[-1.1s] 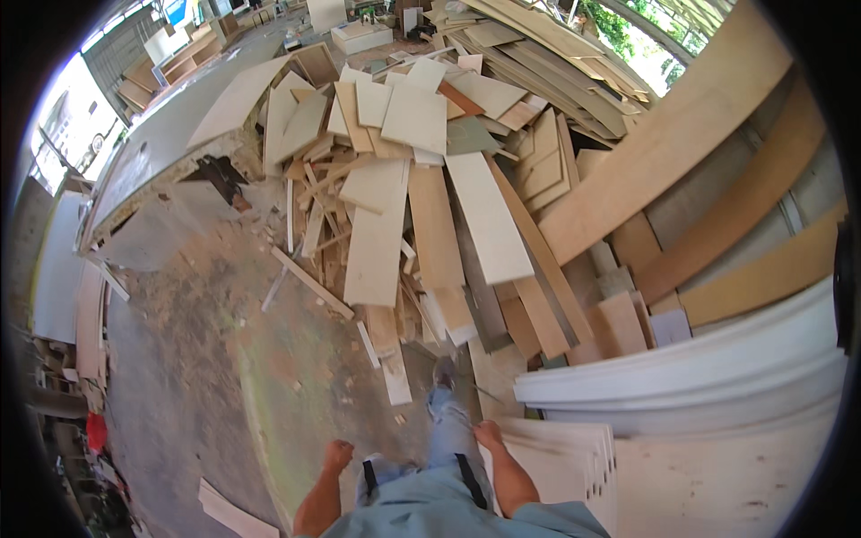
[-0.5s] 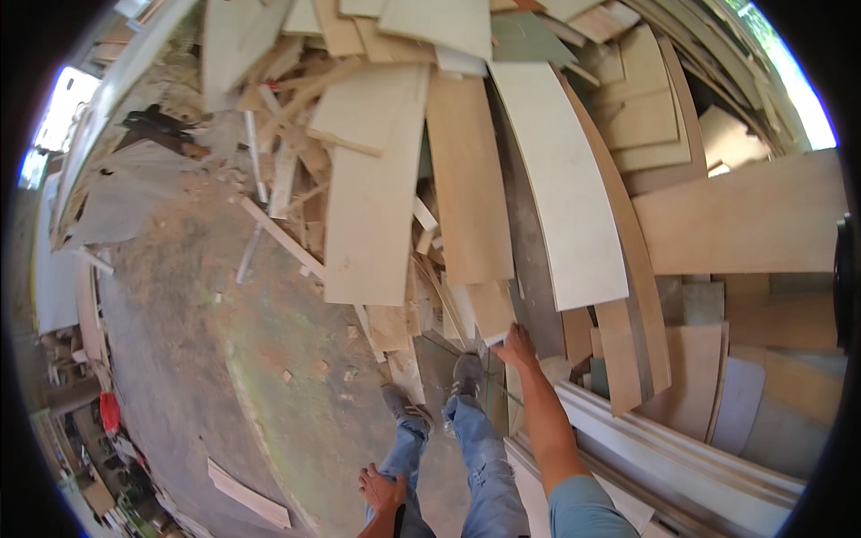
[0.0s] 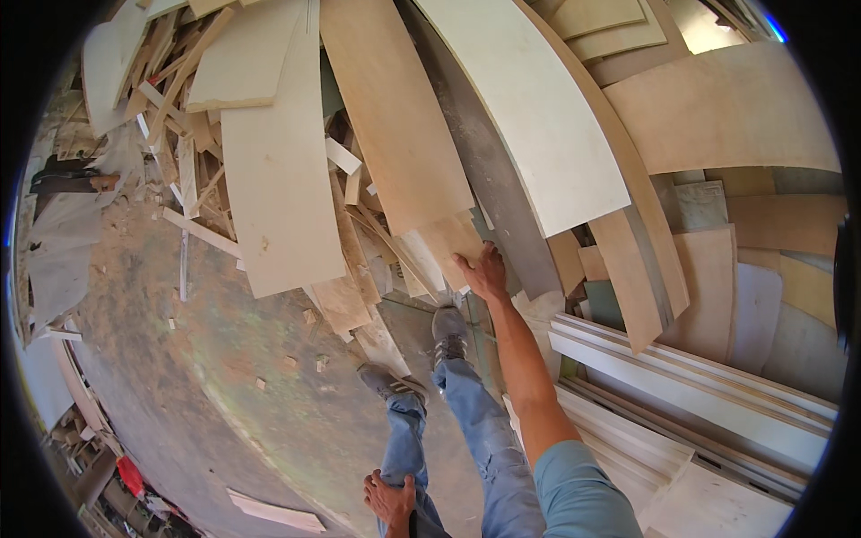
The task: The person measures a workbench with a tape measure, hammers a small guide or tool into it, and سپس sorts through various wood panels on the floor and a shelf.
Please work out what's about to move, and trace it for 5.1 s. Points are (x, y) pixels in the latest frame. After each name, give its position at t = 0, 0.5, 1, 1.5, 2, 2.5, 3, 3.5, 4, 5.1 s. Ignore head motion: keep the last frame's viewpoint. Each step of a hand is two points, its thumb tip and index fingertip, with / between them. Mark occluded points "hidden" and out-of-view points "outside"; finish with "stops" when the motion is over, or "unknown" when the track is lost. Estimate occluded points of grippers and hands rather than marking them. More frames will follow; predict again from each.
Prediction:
long tan plywood board: (397, 108) (397, 108) (397, 108) (391, 107) (384, 157) hidden hidden hidden hidden hidden
wide cream plywood panel: (280, 168) (280, 168) (280, 168) (280, 168) (280, 168) (188, 197) hidden outside hidden hidden
narrow tan plywood offcut: (448, 242) (396, 257) (375, 257) (375, 257) (375, 257) (375, 257) hidden hidden hidden hidden
left hand: (410, 481)/(377, 475) (417, 482)/(386, 475) (420, 481)/(390, 476) (426, 477)/(397, 473) (415, 462)/(398, 457) (176, 464)/(148, 398) unknown
right hand: (458, 257)/(485, 246) (428, 277)/(446, 281) (436, 269)/(454, 260) (446, 207)/(452, 199) (480, 351)/(498, 323) (797, 369)/(797, 324) unknown

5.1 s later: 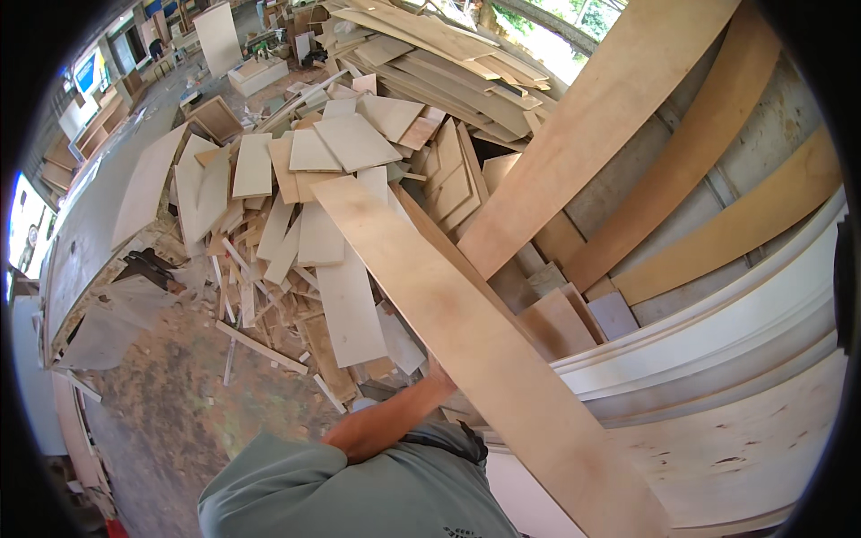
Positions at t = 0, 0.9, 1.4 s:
long tan plywood board: (471, 343) (426, 333) (422, 317)
left hand: (438, 326)/(471, 321) (407, 333)/(404, 341) (396, 317)/(403, 323)
right hand: (675, 521)/(684, 513) (599, 464)/(613, 449) (608, 435)/(609, 436)

